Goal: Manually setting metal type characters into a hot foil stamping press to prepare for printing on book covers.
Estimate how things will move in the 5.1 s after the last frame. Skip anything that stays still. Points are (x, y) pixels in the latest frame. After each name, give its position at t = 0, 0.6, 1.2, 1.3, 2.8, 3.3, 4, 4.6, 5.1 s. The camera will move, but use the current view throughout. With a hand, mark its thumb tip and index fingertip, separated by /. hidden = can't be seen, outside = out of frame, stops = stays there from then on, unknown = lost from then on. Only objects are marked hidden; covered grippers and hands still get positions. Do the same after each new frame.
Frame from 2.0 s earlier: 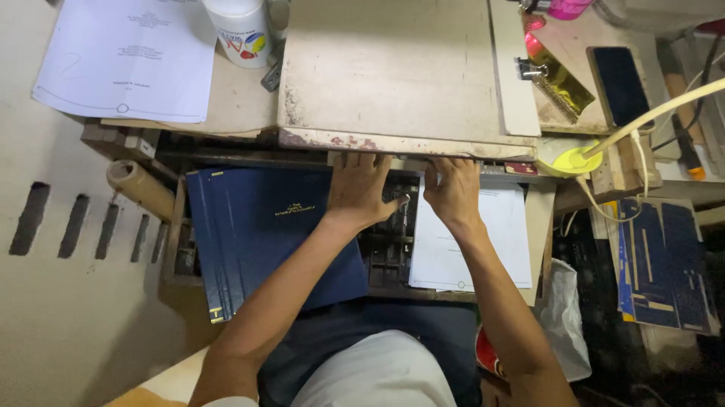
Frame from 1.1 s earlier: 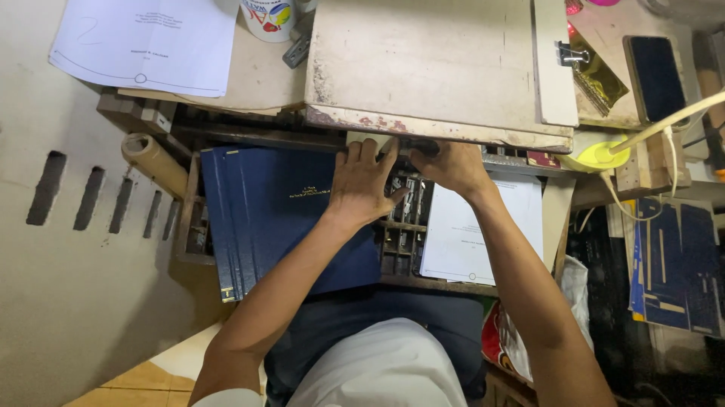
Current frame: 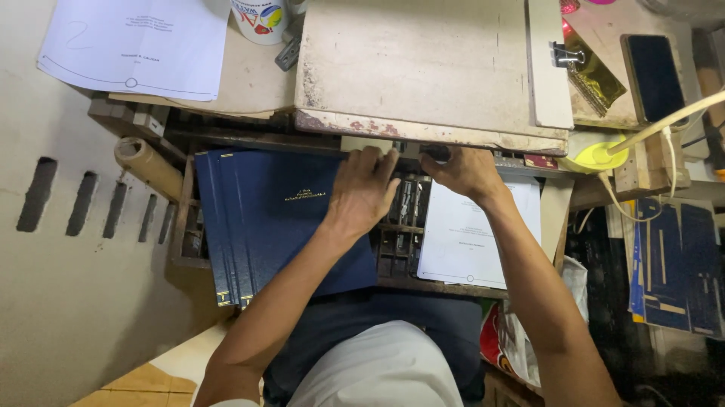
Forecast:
row of silver metal type: hidden hidden (439, 153) (439, 153) outside hidden hidden hidden hidden
row of silver metal type: hidden hidden hidden hidden hidden hidden hidden (397, 148) (408, 162)
left hand: (400, 178)/(395, 154) (422, 171)/(426, 171) (420, 160)/(428, 157) (420, 160)/(408, 171) outside unknown
right hand: (423, 165)/(435, 153) (438, 170)/(442, 152) (446, 160)/(443, 160) (445, 156)/(444, 160) outside unknown

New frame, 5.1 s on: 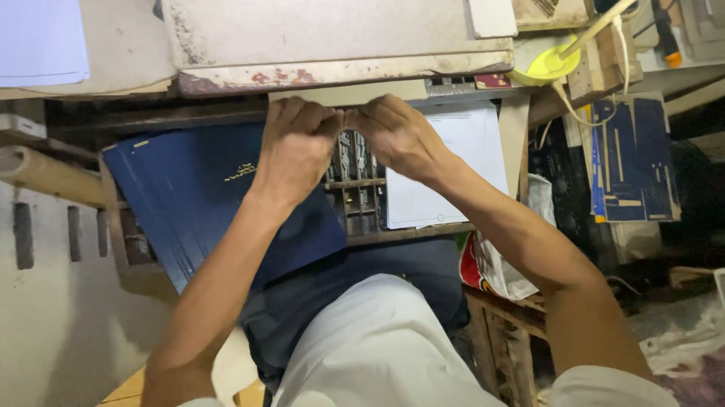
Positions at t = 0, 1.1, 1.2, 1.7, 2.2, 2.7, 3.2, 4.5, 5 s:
row of silver metal type: (343, 115) outside outside outside outside stops
left hand: (337, 118)/(337, 120) outside outside outside outside outside outside outside outside
right hand: (356, 120)/(350, 119) outside outside outside outside outside outside outside outside

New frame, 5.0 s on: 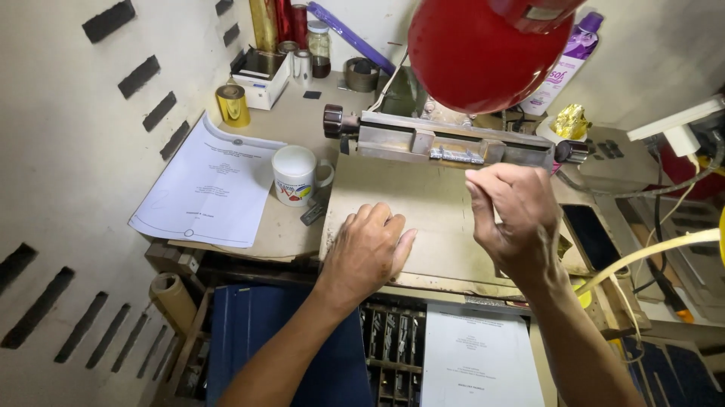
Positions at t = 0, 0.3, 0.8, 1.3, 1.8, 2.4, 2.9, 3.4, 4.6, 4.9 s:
small flat grey metal tool: (313, 214) (313, 214) (313, 214) (314, 215) (315, 216) (312, 214) (281, 185) hidden hidden hidden
left hand: (411, 234)/(396, 232) (412, 234)/(395, 233) (410, 234)/(392, 236) (312, 204)/(313, 194) (312, 234)/(310, 223) (321, 223)/(304, 205) (288, 196)/(277, 164) (427, 99)/(418, 134) (435, 112)/(444, 119) (437, 113)/(442, 116)
right hand: (470, 182)/(469, 176) (450, 167)/(439, 166) (600, 136)/(601, 134) (590, 143)/(595, 129) (450, 163)/(439, 161) (560, 151)/(566, 131) (568, 151)/(564, 136) (562, 150)/(564, 135) stops

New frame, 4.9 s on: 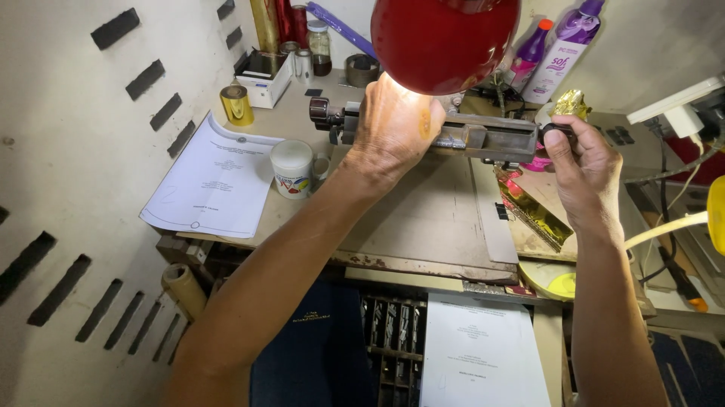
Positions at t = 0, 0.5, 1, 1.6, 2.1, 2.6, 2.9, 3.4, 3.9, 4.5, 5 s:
left hand: (418, 101)/(423, 104) (420, 100)/(421, 104) (433, 83)/(421, 92) (415, 97)/(413, 111) (420, 96)/(415, 109) (420, 97)/(421, 108) (421, 96)/(420, 109) (406, 77)/(385, 103) (429, 88)/(421, 103) (415, 98)/(415, 116) (415, 95)/(417, 115)
right hand: (549, 133)/(550, 118) (560, 140)/(557, 123) (566, 122)/(556, 139) (565, 121)/(556, 133) (566, 130)/(556, 123) (564, 125)/(556, 140) (559, 140)/(567, 106) (560, 132)/(557, 122) stops

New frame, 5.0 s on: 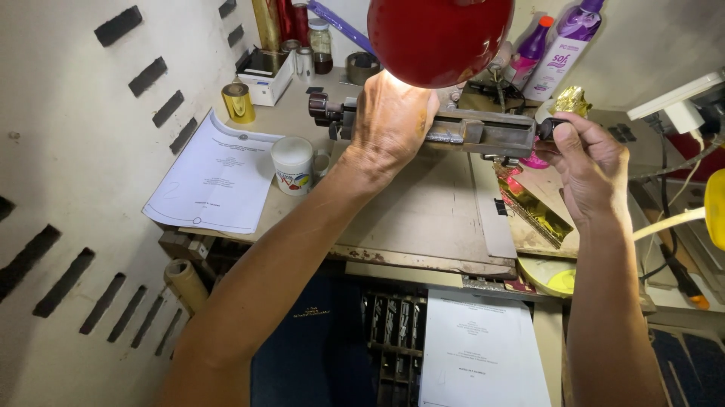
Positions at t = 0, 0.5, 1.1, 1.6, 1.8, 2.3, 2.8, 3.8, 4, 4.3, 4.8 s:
left hand: (413, 90)/(415, 111) (411, 92)/(412, 110) (417, 84)/(416, 107) (415, 89)/(415, 99) (416, 89)/(416, 110) (413, 93)/(415, 112) (424, 89)/(427, 107) (432, 98)/(435, 105) (438, 104)/(442, 110) (439, 105)/(443, 107) (436, 98)/(446, 104)
right hand: (558, 130)/(555, 118) (565, 122)/(556, 138) (564, 122)/(554, 132) (563, 123)/(556, 132) (561, 124)/(555, 137) (555, 128)/(553, 117) (554, 128)/(553, 116) (554, 129)/(554, 117) (555, 129)/(555, 116) (555, 127)/(553, 115) (556, 125)/(551, 120)

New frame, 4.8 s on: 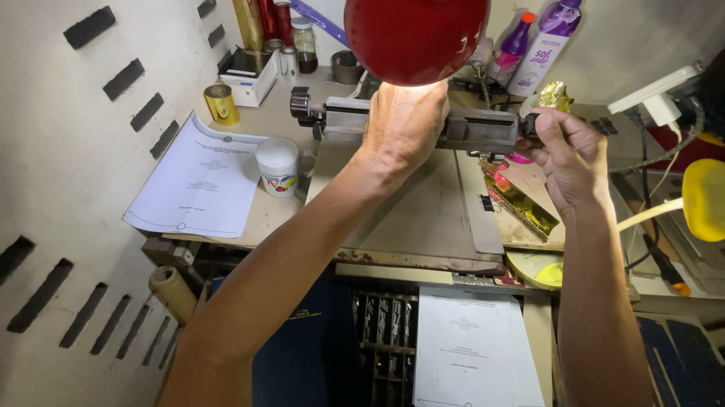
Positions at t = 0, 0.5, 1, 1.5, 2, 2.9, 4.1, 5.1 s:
small flat grey metal tool: hidden hidden hidden (268, 270) (289, 317) (293, 330) (392, 136) hidden
left hand: (417, 96)/(428, 102) (425, 91)/(435, 98) (378, 108)/(379, 90) (262, 279)/(256, 266) (279, 319)/(275, 311) (285, 324)/(286, 318) (398, 105)/(398, 101) (440, 88)/(432, 99)
right hand: (538, 121)/(532, 116) (538, 121)/(532, 115) (541, 122)/(533, 117) (545, 115)/(542, 124) (534, 130)/(533, 114) (448, 138)/(450, 134) (531, 121)/(529, 111) (537, 131)/(541, 104)

